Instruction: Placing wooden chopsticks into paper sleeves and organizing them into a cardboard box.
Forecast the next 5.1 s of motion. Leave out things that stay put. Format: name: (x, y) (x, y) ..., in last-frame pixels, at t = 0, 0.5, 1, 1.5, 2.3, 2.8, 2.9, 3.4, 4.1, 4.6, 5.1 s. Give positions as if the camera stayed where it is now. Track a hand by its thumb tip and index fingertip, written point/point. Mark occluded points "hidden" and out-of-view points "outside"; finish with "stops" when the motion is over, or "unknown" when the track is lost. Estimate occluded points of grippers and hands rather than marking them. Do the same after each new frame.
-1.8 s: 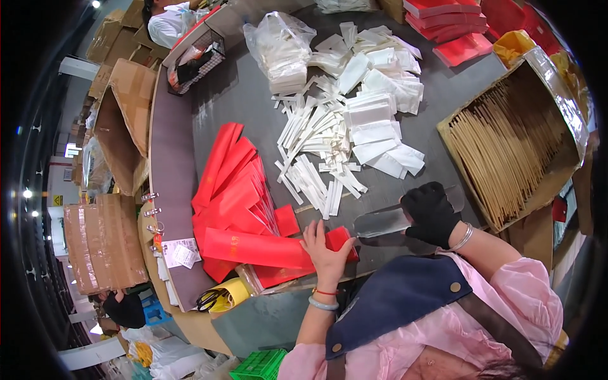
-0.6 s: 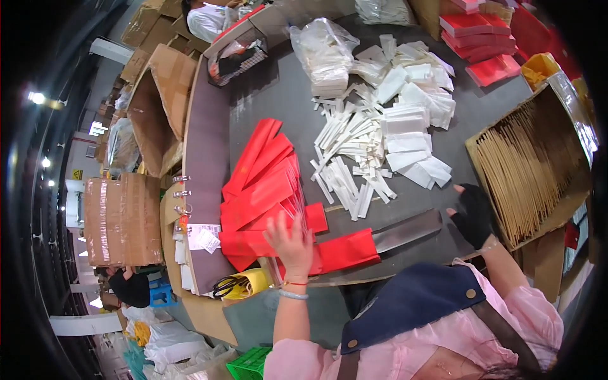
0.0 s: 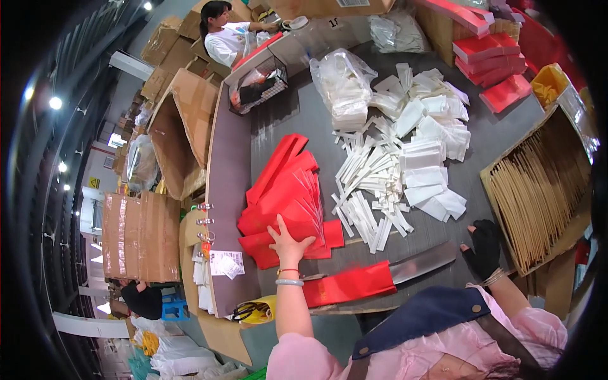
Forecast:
metal insertion scoop: (422, 263) (422, 263) (422, 263) (422, 263) (422, 263) (422, 263) (422, 263) (422, 263) (426, 265) (442, 256) (411, 271)
pile of red paper sleeves: (285, 201) (282, 140) (282, 145) stops
red paper sleeve: (347, 286) (347, 286) (347, 286) (347, 286) (347, 286) (347, 286) (347, 286) (342, 291) (357, 287) (298, 246) (298, 246)
pair of wooden chopsticks: hidden hidden hidden hidden hidden (550, 162) (528, 176) (426, 266) hidden hidden hidden
folded white napkin: hidden hidden hidden hidden (425, 195) (420, 263) (420, 263) (420, 263) hidden hidden hidden
white toothpick packet: hidden hidden (346, 209) (400, 174) (408, 198) hidden hidden hidden hidden hidden hidden
left hand: (313, 239)/(275, 214) (313, 180)/(300, 167) (348, 213)/(344, 210) (412, 192)/(410, 189) (411, 214)/(409, 213) (400, 271)/(399, 270) (406, 270)/(405, 269) (389, 291)/(382, 267) (401, 283)/(409, 264) (384, 273)/(359, 254) (383, 266)/(359, 248)
right hand: (465, 249)/(472, 228) (464, 254)/(472, 234) (464, 250)/(471, 233) (476, 241)/(482, 224) (538, 220)/(540, 216) (546, 210)/(546, 202) (521, 219)/(519, 213) (461, 258)/(456, 251) (420, 280)/(420, 251) (441, 274)/(446, 244) (409, 289)/(407, 261)

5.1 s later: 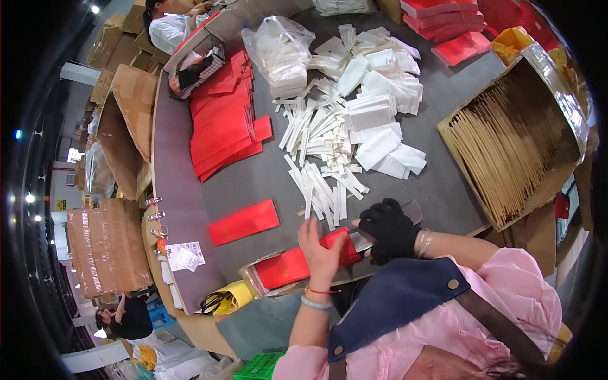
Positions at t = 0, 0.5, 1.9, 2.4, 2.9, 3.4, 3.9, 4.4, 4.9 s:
metal insertion scoop: (371, 235) (390, 222) (390, 222) (390, 222) (393, 215) (402, 213) (376, 230) (385, 224) (385, 224)
red paper sleeve: (300, 262) (297, 262) (303, 261) (307, 260) (306, 256) (239, 211) stops
folded white napkin: hidden hidden hidden hidden hidden (375, 144) (375, 144) (375, 144) (378, 172)
white toothpick packet: hidden (344, 171) (377, 232) hidden hidden hidden hidden hidden hidden
white toothpick packet: hidden hidden hidden hidden hidden hidden (321, 210) (349, 152) (367, 178)
left hand: (341, 232)/(313, 217) (339, 181)/(334, 180) (365, 244)/(355, 223) (363, 250)/(353, 221) (353, 242)/(360, 226) (354, 239)/(318, 223) (332, 218)/(321, 217) (361, 164)/(353, 161) (372, 188)/(363, 181)
right hand: (374, 253)/(366, 224) (508, 169)/(511, 161) (416, 217)/(410, 209) (409, 207)/(409, 201) (402, 230)/(396, 202) (403, 234)/(401, 202) (391, 227)/(385, 199) (506, 169)/(512, 160) (517, 164)/(520, 156)

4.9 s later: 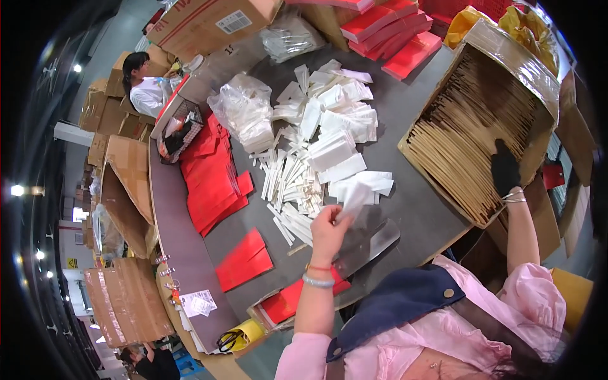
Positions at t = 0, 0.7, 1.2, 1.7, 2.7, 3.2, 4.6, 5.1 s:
metal insertion scoop: (370, 248) (370, 248) (370, 245) (377, 238) (367, 247) stops
red paper sleeve: (295, 298) (303, 291) (296, 291) (242, 257) stops
pair of wooden chopsticks: hidden hidden hidden hidden hidden hidden (405, 208) (375, 246)
folded white napkin: (353, 201) (370, 250) hidden hidden hidden hidden hidden hidden
folded white napkin: hidden hidden hidden hidden hidden (363, 212) (368, 249) (364, 252)
small stack of white napkins: (371, 185) (371, 185) (371, 185) (371, 185) (353, 202) (353, 207) stops
white toothpick packet: hidden hidden hidden hidden (325, 223) (332, 222) (365, 254) hidden
left hand: (351, 217)/(342, 212) (360, 274)/(344, 252) (338, 273)/(340, 264) (344, 267)/(311, 258) (325, 234)/(322, 235) (326, 227)/(325, 226) (356, 263)/(354, 260) (349, 281)/(335, 260)
right hand: (496, 153)/(499, 143) (389, 231)/(385, 225) (384, 255)/(376, 230) (387, 254)/(380, 225) (377, 211)/(363, 192) (484, 159)/(487, 147) (412, 213)/(408, 208) (408, 230)/(398, 227)

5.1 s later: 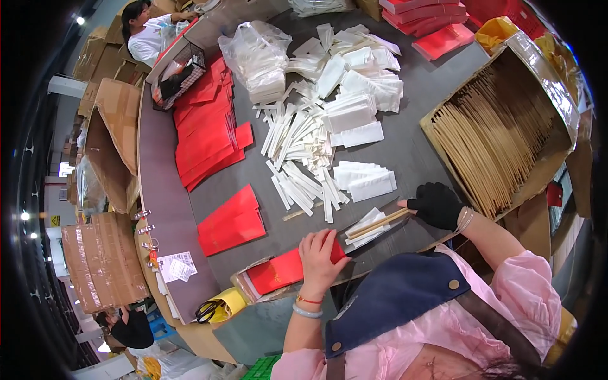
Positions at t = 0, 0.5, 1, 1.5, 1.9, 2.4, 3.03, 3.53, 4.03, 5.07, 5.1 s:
metal insertion scoop: (374, 227) (374, 227) (388, 212) (393, 214) (360, 234) (376, 226) (376, 226) (376, 226) (376, 226) (393, 216) (393, 217)
red paper sleeve: (290, 267) (305, 260) (300, 263) (230, 223) (230, 223) (230, 223) (230, 223) (230, 223) (230, 223) hidden hidden
red paper sleeve: hidden hidden hidden (290, 265) (292, 265) (291, 265) (291, 265) (291, 265) (301, 263) (229, 221) (229, 221)
pair of wooden chopsticks: hidden hidden hidden hidden hidden hidden hidden (450, 158) (371, 224) hidden hidden
folded white napkin: hidden hidden hidden (375, 185) (375, 185) (375, 185) (373, 186) (371, 227) (371, 230) hidden hidden
white toothpick packet: hidden hidden hidden hidden hidden (323, 197) (362, 188) (368, 225) hidden hidden hidden
left hand: (346, 257)/(335, 232) (362, 246)/(354, 217) (351, 246)/(352, 230) (341, 239)/(310, 224) (342, 239)/(312, 223) (330, 205)/(322, 204) (352, 196)/(347, 188) (358, 236)/(351, 228) (360, 252)/(349, 224) (344, 243)/(308, 226) (344, 243)/(308, 227)
right hand: (415, 211)/(405, 207) (380, 225)/(381, 215) (403, 223)/(396, 195) (405, 231)/(404, 198) (370, 251)/(362, 223) (501, 156)/(506, 146) (502, 164)/(503, 154) (487, 167)/(489, 163) (392, 219)/(390, 212) (394, 236)/(392, 204) (393, 238)/(391, 206)

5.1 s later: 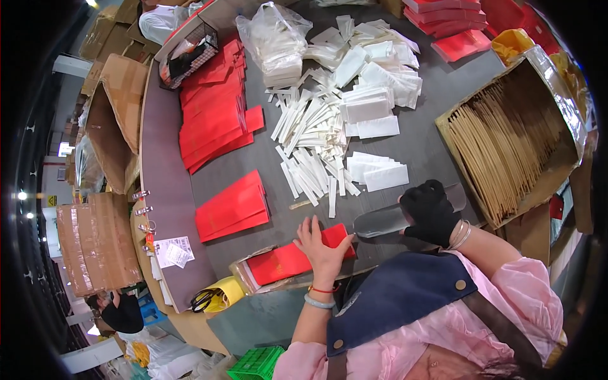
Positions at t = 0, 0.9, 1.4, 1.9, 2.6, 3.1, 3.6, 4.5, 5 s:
metal insertion scoop: (403, 214) (388, 220) (388, 220) (388, 220) (388, 220) (389, 212) (404, 214) (406, 223) (363, 234)
red paper sleeve: (295, 258) (296, 258) (296, 258) (288, 262) (303, 255) (291, 249) (232, 205) stops
pair of wooden chopsticks: hidden hidden hidden (512, 133) (385, 212) hidden hidden hidden hidden
folded white napkin: (386, 178) (386, 178) (389, 192) (378, 224) (378, 224) hidden hidden hidden hidden
white toothpick packet: hidden (363, 189) (383, 191) (376, 227) hidden hidden hidden hidden hidden
left hand: (352, 237)/(315, 218) (358, 192)/(354, 190) (379, 210)/(370, 202) (355, 243)/(347, 227) (366, 244)/(357, 217) (340, 239)/(345, 228) (352, 236)/(318, 220) unknown
right hand: (403, 235)/(402, 202) (510, 169)/(514, 163) (506, 172)/(508, 170) (514, 163)/(515, 155) (406, 206)/(407, 202) (404, 228)/(401, 199) (406, 233)/(403, 203) (408, 235)/(405, 208) (369, 235)/(362, 204)

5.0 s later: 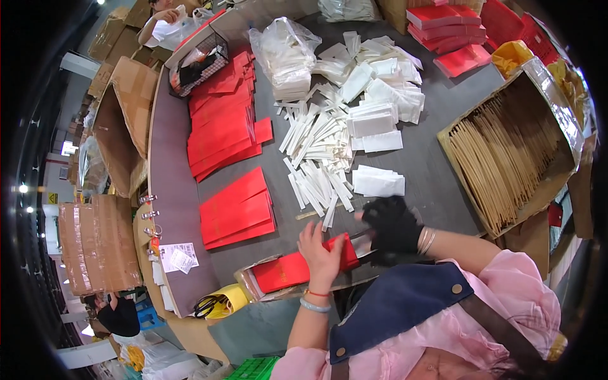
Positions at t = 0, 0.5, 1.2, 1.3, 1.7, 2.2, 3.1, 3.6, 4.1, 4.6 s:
metal insertion scoop: (366, 242) (412, 226) (412, 226) (412, 226) (412, 226) (412, 226) (402, 228) (387, 233) stops
red paper sleeve: (296, 267) (298, 267) (298, 267) (298, 267) (298, 267) (310, 262) (234, 213) stops
pair of wooden chopsticks: hidden hidden hidden (502, 155) (398, 229) hidden hidden hidden hidden hidden
folded white napkin: hidden (388, 196) (390, 216) (385, 233) (382, 234) hidden hidden hidden hidden hidden
folded white napkin: hidden hidden (394, 191) (394, 191) (394, 191) (394, 191) (394, 191) (394, 191) (393, 191) (378, 226)
white toothpick packet: hidden (345, 208) (384, 217) (382, 234) hidden hidden hidden hidden hidden hidden
white toothpick packet: hidden hidden (331, 207) (331, 207) (331, 207) (331, 207) (331, 207) (334, 204) (389, 192) (375, 222)
left hand: (342, 238)/(319, 223) (350, 218)/(346, 214) (383, 234)/(374, 223) (373, 244)/(368, 231) (358, 260)/(348, 236) (372, 247)/(371, 224) (356, 250)/(321, 230) (329, 217)/(324, 215) (381, 205)/(376, 197) (369, 239)/(360, 230)
right hand: (370, 246)/(364, 215) (441, 187)/(439, 162) (505, 186)/(508, 179) (510, 183)/(512, 177) (434, 218)/(429, 211) (378, 244)/(375, 227) (404, 246)/(403, 216) (443, 196)/(448, 178) (504, 182)/(506, 176) (515, 177)/(515, 172)

